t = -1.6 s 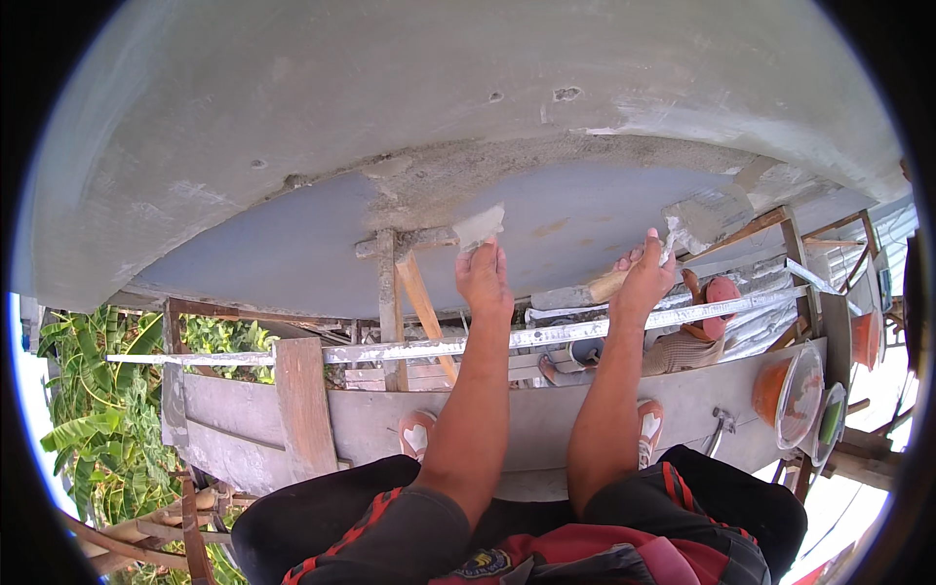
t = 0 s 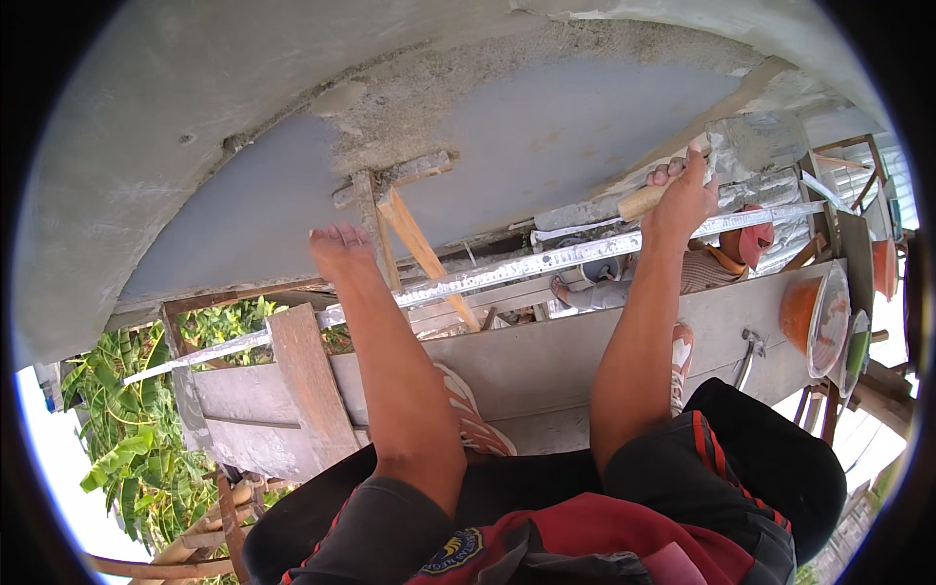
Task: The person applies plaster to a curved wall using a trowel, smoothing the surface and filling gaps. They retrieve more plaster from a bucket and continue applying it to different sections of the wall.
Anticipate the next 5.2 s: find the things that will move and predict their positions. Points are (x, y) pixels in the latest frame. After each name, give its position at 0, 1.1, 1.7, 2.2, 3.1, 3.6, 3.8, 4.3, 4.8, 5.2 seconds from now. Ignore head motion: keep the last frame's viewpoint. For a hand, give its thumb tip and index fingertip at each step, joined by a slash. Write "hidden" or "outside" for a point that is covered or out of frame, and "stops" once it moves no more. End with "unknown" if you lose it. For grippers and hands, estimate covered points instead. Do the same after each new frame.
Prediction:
tapered trowel with wooden handle: (727, 156) (757, 175) (761, 172) (745, 168) (738, 153) (771, 105) (817, 82) (739, 305) (746, 265) (761, 237)
left hand: (304, 229)/(319, 227) (500, 52)/(448, 9) (487, 50)/(440, 14) (540, 52)/(505, 4) (500, 55)/(451, 17) (502, 71)/(507, 71) (530, 102)/(537, 116) (619, 163)/(609, 165) (623, 205)/(618, 191) (497, 254)/(491, 230)
right hand: (693, 139)/(690, 148) (720, 155)/(715, 163) (720, 153)/(716, 158) (712, 150)/(707, 156) (685, 144)/(674, 162) (714, 110)/(704, 126) (767, 88)/(755, 97) (714, 336)/(713, 340) (712, 306)/(718, 291) (737, 274)/(746, 269)

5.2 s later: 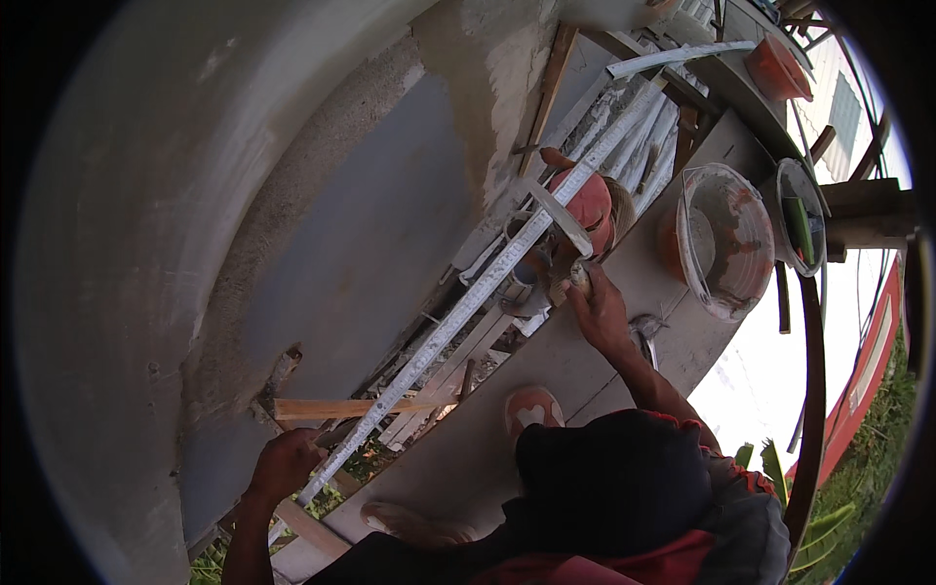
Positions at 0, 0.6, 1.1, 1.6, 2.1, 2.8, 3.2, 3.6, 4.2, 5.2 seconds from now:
tapered trowel with wooden handle: (563, 227) (513, 163) (516, 182) (514, 183) (504, 184) (762, 235) (752, 239) stops
rectangular trowel with wooden handle: hidden hidden hidden hidden (461, 228) (461, 228) (461, 228) (461, 228) (461, 228) (458, 252)
white plaster bucket: (522, 291) (522, 291) (522, 291) (522, 291) (522, 291) (522, 291) (438, 237) (438, 244) (382, 251) (357, 295)
left hand: (324, 456)/(315, 438) outside/(286, 576) outside/(301, 559) (316, 579)/(297, 550) (315, 569)/(301, 540) (348, 386)/(348, 367) (425, 268)/(400, 271) (413, 283)/(402, 281) (359, 301)/(352, 293) (353, 346)/(341, 326)
right hand: (564, 287)/(578, 265) (553, 189)/(559, 174) (552, 178)/(555, 168) (549, 173)/(552, 172) (534, 184)/(547, 178) (756, 259)/(754, 276) (755, 249)/(776, 252) (580, 171)/(576, 156) (577, 147)/(566, 125) (517, 262)/(534, 237)

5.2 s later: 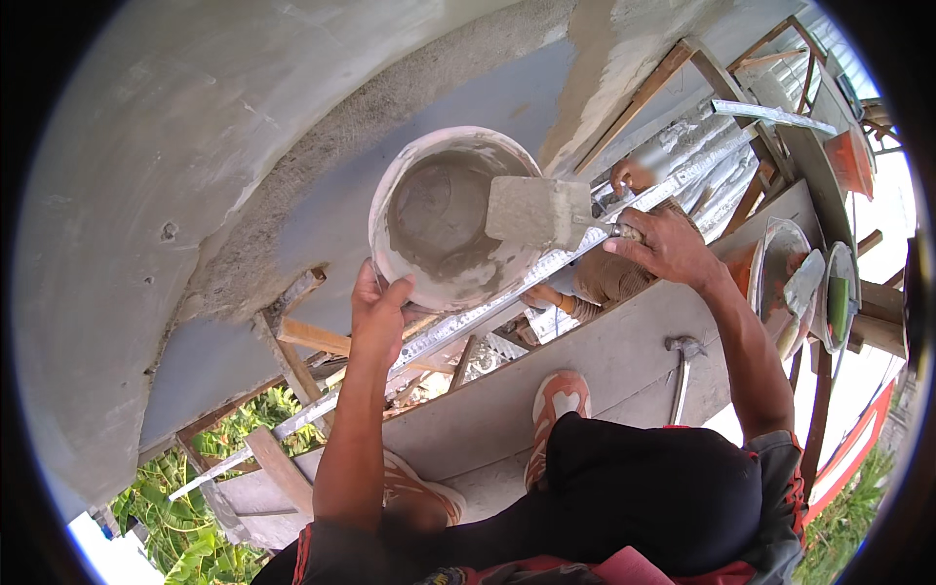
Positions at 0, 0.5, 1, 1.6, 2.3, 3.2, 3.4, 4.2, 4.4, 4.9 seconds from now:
rectangular trowel with wooden handle: (556, 215) (651, 206) (511, 293) (452, 278) (499, 278) (365, 381) (362, 378) (371, 357) (388, 351) (401, 346)
white plaster bucket: (456, 218) (394, 265) (407, 271) (497, 296) (373, 334) (315, 415) (313, 398) (345, 388) (352, 384) (331, 388)
left hand: (411, 277)/(401, 252) (358, 302)/(352, 278) (376, 308)/(367, 296) (417, 332)/(408, 312) (344, 340)/(344, 303) (292, 393)/(299, 358) (293, 383)/(303, 352) (317, 373)/(330, 362) (322, 374)/(332, 356) (331, 372)/(335, 360)
right hand: (612, 244)/(628, 228) (691, 255)/(712, 237) (586, 345)/(599, 304) (506, 342)/(521, 310) (566, 339)/(568, 336) (453, 461)/(475, 408) (463, 460)/(469, 414) (471, 438)/(472, 405) (484, 431)/(486, 403) (501, 412)/(491, 398)

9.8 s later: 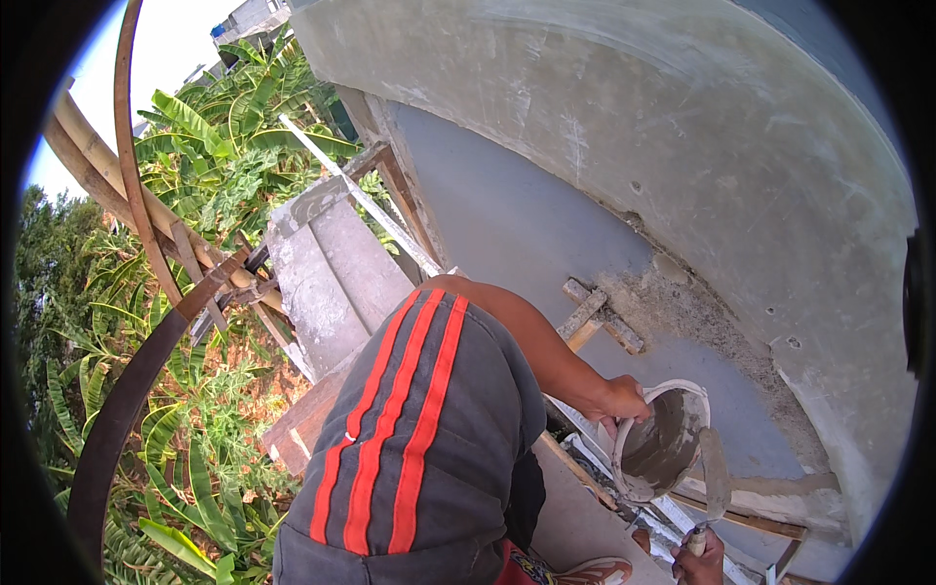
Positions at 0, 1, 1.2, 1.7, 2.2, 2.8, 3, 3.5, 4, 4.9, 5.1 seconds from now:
rectangular trowel with wooden handle: (717, 487) (715, 478) (719, 468) (704, 389) (713, 353) (737, 347) (736, 356) (677, 398) (629, 399) (611, 391) (643, 399)
white plaster bucket: (661, 442) (664, 418) (666, 412) (639, 384) (631, 350) (637, 334) (638, 337) (627, 351) (630, 370) (615, 380) (610, 358)
left hand: (641, 421)/(640, 416) (628, 395)/(629, 391) (632, 387)/(631, 383) (612, 359)/(610, 359) (597, 331)/(595, 329) (605, 307)/(597, 320) (604, 310)/(600, 324) (592, 333)/(601, 321) (590, 346)/(599, 340) (590, 343)/(600, 339) (580, 327)/(591, 320)
right hand: (680, 553)/(683, 549) (675, 539)/(674, 541) (684, 527)/(682, 528) (660, 432)/(658, 426) (668, 391)/(665, 381) (688, 383)/(683, 377) (688, 396)/(681, 383) (655, 444)/(641, 435) (633, 439)/(628, 439) (615, 449)/(625, 423) (632, 459)/(636, 435)

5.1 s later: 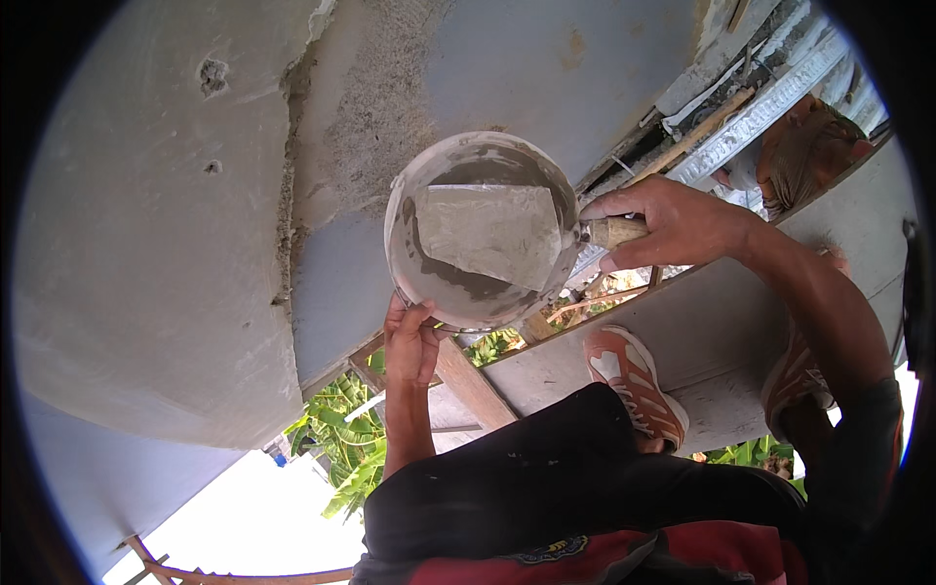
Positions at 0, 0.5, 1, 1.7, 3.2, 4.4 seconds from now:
rectangular trowel with wooden handle: (506, 233) (371, 144) (332, 142) (362, 150) (571, 202) (675, 156)
white plaster bucket: (481, 230) (489, 212) (476, 200) (476, 202) (487, 224) (513, 268)
left hand: (428, 303)/(426, 276) (427, 302)/(423, 272) (419, 301)/(418, 269) (428, 295)/(421, 263) (456, 313)/(445, 282) (480, 351)/(473, 325)
right hand: (608, 265)/(586, 217) (478, 243)/(467, 201) (437, 245)/(429, 195) (469, 225)/(454, 169) (683, 187)/(651, 149) (726, 135)/(692, 108)

